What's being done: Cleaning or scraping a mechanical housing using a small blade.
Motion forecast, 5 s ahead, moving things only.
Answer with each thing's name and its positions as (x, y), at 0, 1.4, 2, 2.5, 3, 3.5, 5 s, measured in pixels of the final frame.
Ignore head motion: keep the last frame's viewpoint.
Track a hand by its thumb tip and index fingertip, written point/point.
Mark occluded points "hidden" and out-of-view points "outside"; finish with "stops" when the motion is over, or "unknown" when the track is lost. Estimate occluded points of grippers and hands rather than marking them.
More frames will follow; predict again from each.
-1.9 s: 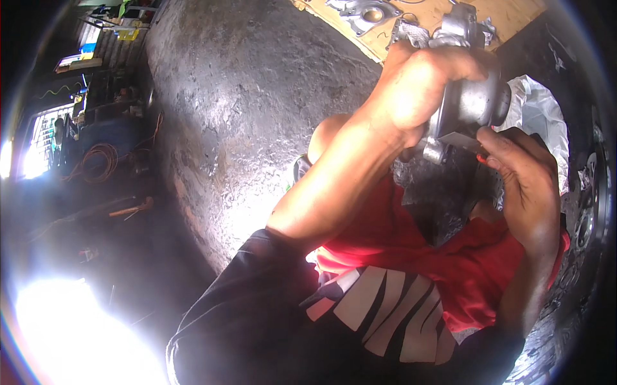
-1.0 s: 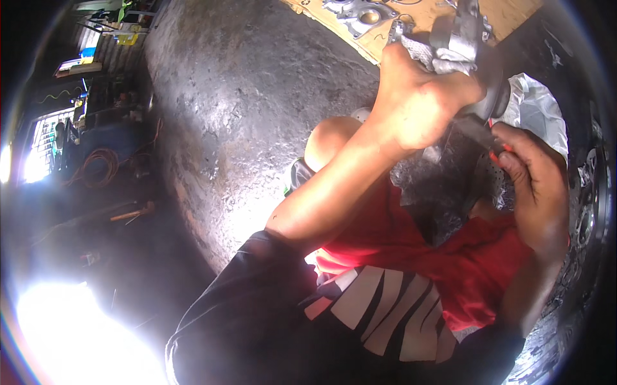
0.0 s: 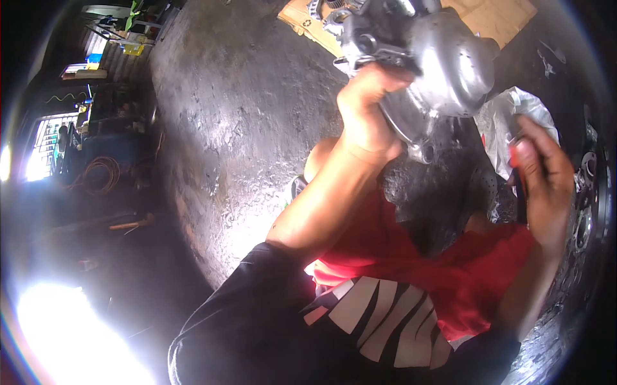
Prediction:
silver metal housing: (432, 65) (428, 70) (453, 80) (491, 79) (525, 66) (537, 75) (521, 95)
red utility knife with blade: (516, 159) (486, 155) (481, 192) (495, 178) (518, 177) (516, 184) (534, 200)
gray cloth rag: (345, 65) hidden hidden (369, 74) (533, 113) (512, 101) (412, 37)
left hand: (394, 76)/(407, 39) (372, 52)/(398, 21) (392, 74)/(433, 47) (310, 53)/(341, 21) (478, 124)/(520, 112) (513, 115)/outside (459, 32)/(499, 41)
right hand: (526, 139)/(519, 117) (491, 136)/(494, 142) (523, 108)/(497, 89) (544, 113)/(533, 98) (573, 120)/(564, 102) (572, 129)/(566, 116) (579, 133)/(571, 108)

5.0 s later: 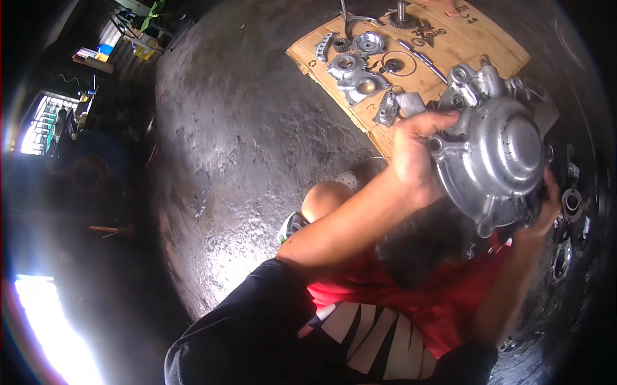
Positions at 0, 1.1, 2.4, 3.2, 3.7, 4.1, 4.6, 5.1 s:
silver metal housing: (494, 149) (379, 47) (371, 56) (375, 59) (379, 61) (378, 62) (373, 60) (362, 61)
red utility knife with blade: (503, 236) (405, 181) (396, 179) (389, 180) (387, 182) (386, 185) (395, 182) (393, 183)
gray cloth rag: (409, 104) (322, 76) (314, 78) (316, 78) (319, 77) (316, 78) (312, 78) (304, 80)
left hand: (446, 104)/(479, 108) (366, 79)/(373, 49) (365, 78)/(363, 72) (368, 77)/(368, 76) (365, 80)/(369, 76) (364, 82)/(366, 84) (362, 80)/(363, 78) (352, 81)/(353, 78)
right hand: (548, 175)/(543, 154) (411, 122)/(407, 118) (404, 123)/(400, 112) (401, 124)/(400, 114) (401, 127)/(398, 118) (398, 130)/(393, 124) (405, 121)/(401, 114) (403, 124)/(399, 118)

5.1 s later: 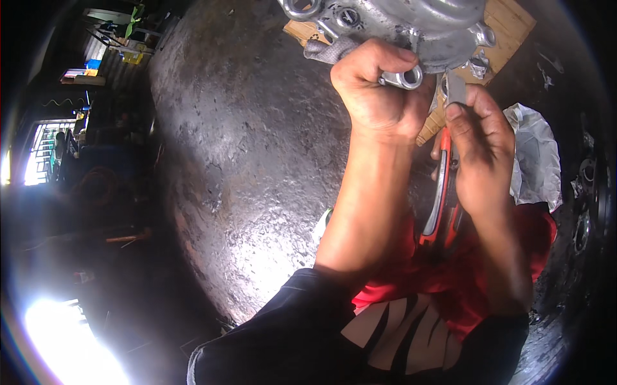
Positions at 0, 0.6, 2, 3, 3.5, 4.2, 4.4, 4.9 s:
silver metal housing: (407, 23) (408, 21) (412, 19) (417, 14) (418, 11) (412, 12) (414, 12) (409, 11)
red utility knife with blade: (444, 173) (446, 173) (440, 174) (457, 161) (442, 170) (433, 171) (433, 171) (441, 169)
gray cloth rag: (331, 50) (331, 50) (336, 49) (341, 54) (345, 53) (337, 57) stops
left hand: (396, 49)/(396, 45) (400, 58)/(399, 28) (403, 52)/(403, 48) (401, 61)/(403, 31) (408, 65)/(404, 45) (403, 54)/(402, 46) (402, 69)/(398, 43) (401, 52)/(405, 47)
right hand: (453, 101)/(446, 94) (453, 100)/(446, 90) (440, 115)/(439, 100) (448, 102)/(443, 90) (444, 109)/(437, 98) (433, 112)/(431, 97) (434, 109)/(432, 91) (443, 105)/(438, 88)

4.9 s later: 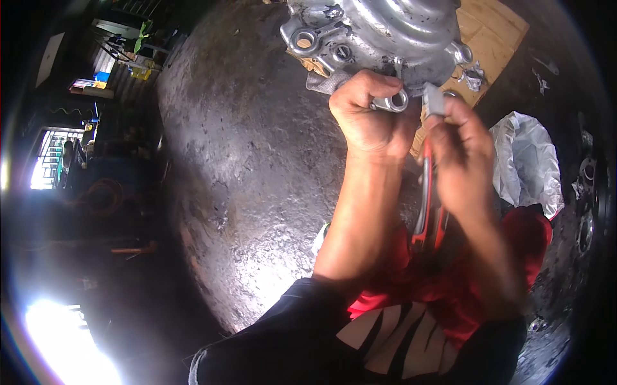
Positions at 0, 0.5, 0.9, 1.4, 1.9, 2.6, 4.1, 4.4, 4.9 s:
red utility knife with blade: (428, 181) (424, 181) (424, 184) (419, 190) (418, 192) (423, 191) (425, 184) (419, 187) (413, 192)
gray cloth rag: (328, 83) (325, 84) (327, 86) (329, 86) (330, 87) (338, 92) stops
left hand: (384, 76)/(387, 71) (390, 73)/(392, 64) (388, 82)/(389, 75) (391, 80)/(390, 72) (389, 83)/(390, 76) (404, 85)/(399, 80) (401, 85)/(390, 74) (401, 82)/(388, 73) (403, 86)/(392, 63)
right hand: (427, 121)/(423, 106) (430, 117)/(425, 111) (425, 122)/(421, 120) (423, 126)/(421, 125) (418, 131)/(416, 130) (426, 128)/(424, 128) (428, 119)/(424, 120) (420, 131)/(416, 124) (416, 133)/(412, 128)

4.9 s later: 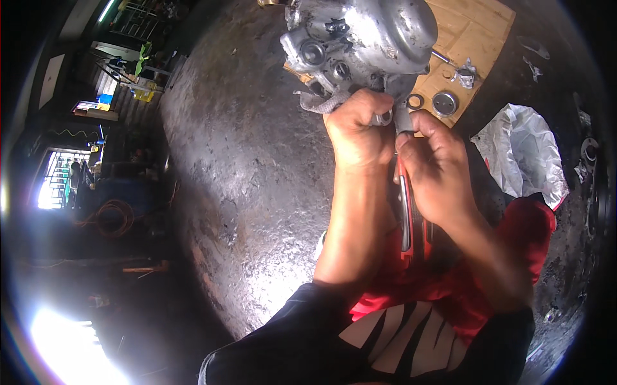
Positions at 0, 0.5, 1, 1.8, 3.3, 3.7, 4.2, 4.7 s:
silver metal housing: (369, 44) (368, 42) (361, 45) (371, 45) (410, 53) (425, 54) (415, 56) (406, 54)
red utility knife with blade: (406, 193) (411, 187) (425, 173) (445, 166) (468, 178) (471, 130) (456, 122) (437, 132)
gray cloth rag: (322, 102) (321, 102) (313, 102) (313, 100) (348, 92) (370, 91) (372, 98) (358, 101)
left hand: (383, 93)/(371, 72) (380, 87)/(375, 85) (370, 92)/(366, 86) (366, 95)/(357, 66) (395, 89)/(401, 64) (417, 91)/(421, 76) (419, 95)/(422, 89) (407, 95)/(410, 73)
right hand: (403, 135)/(399, 131) (405, 133)/(404, 126) (418, 119)/(415, 108) (440, 112)/(433, 107) (466, 139)/(458, 148) (472, 139)/(473, 121) (459, 145)/(463, 117) (449, 151)/(449, 119)

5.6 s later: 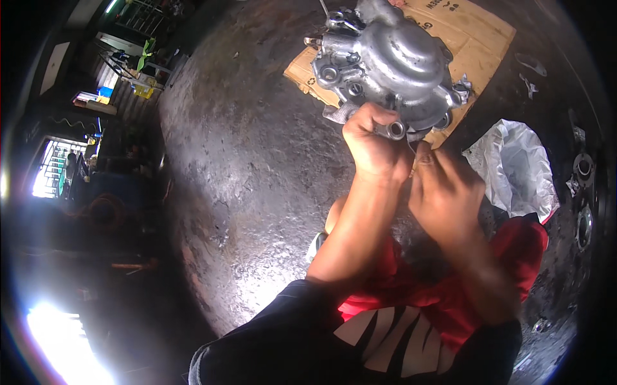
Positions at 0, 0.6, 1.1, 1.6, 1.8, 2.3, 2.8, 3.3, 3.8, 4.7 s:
silver metal housing: (391, 71) (379, 73) (420, 82) (469, 100) (467, 100) (464, 115) (426, 120) (392, 118) (391, 129) (399, 155)
red utility knife with blade: (412, 151) (457, 187) (479, 178) (509, 207) (503, 206) (491, 193) (478, 182) (513, 165) (485, 153) (513, 191)
gray cloth rag: (340, 114) (334, 114) (357, 116) (390, 106) (388, 103) (370, 105) (355, 106) (344, 108) (354, 123) hidden
left hand: (392, 111)/(401, 77) (377, 107)/(384, 79) (389, 115)/(412, 83) (412, 118)/(442, 95) (403, 110)/(425, 87) (429, 117)/(454, 105) (412, 103)/(430, 96) (370, 91)/(377, 92) (381, 110)/(387, 103) (396, 140)/(403, 135)
right hand: (426, 166)/(420, 142) (450, 149)/(443, 142) (498, 142)/(478, 146) (515, 141)/(510, 138) (506, 141)/(506, 137) (501, 127)/(494, 132) (484, 131)/(475, 137) (519, 136)/(518, 134) (487, 135)/(489, 119) (501, 205)/(511, 191)

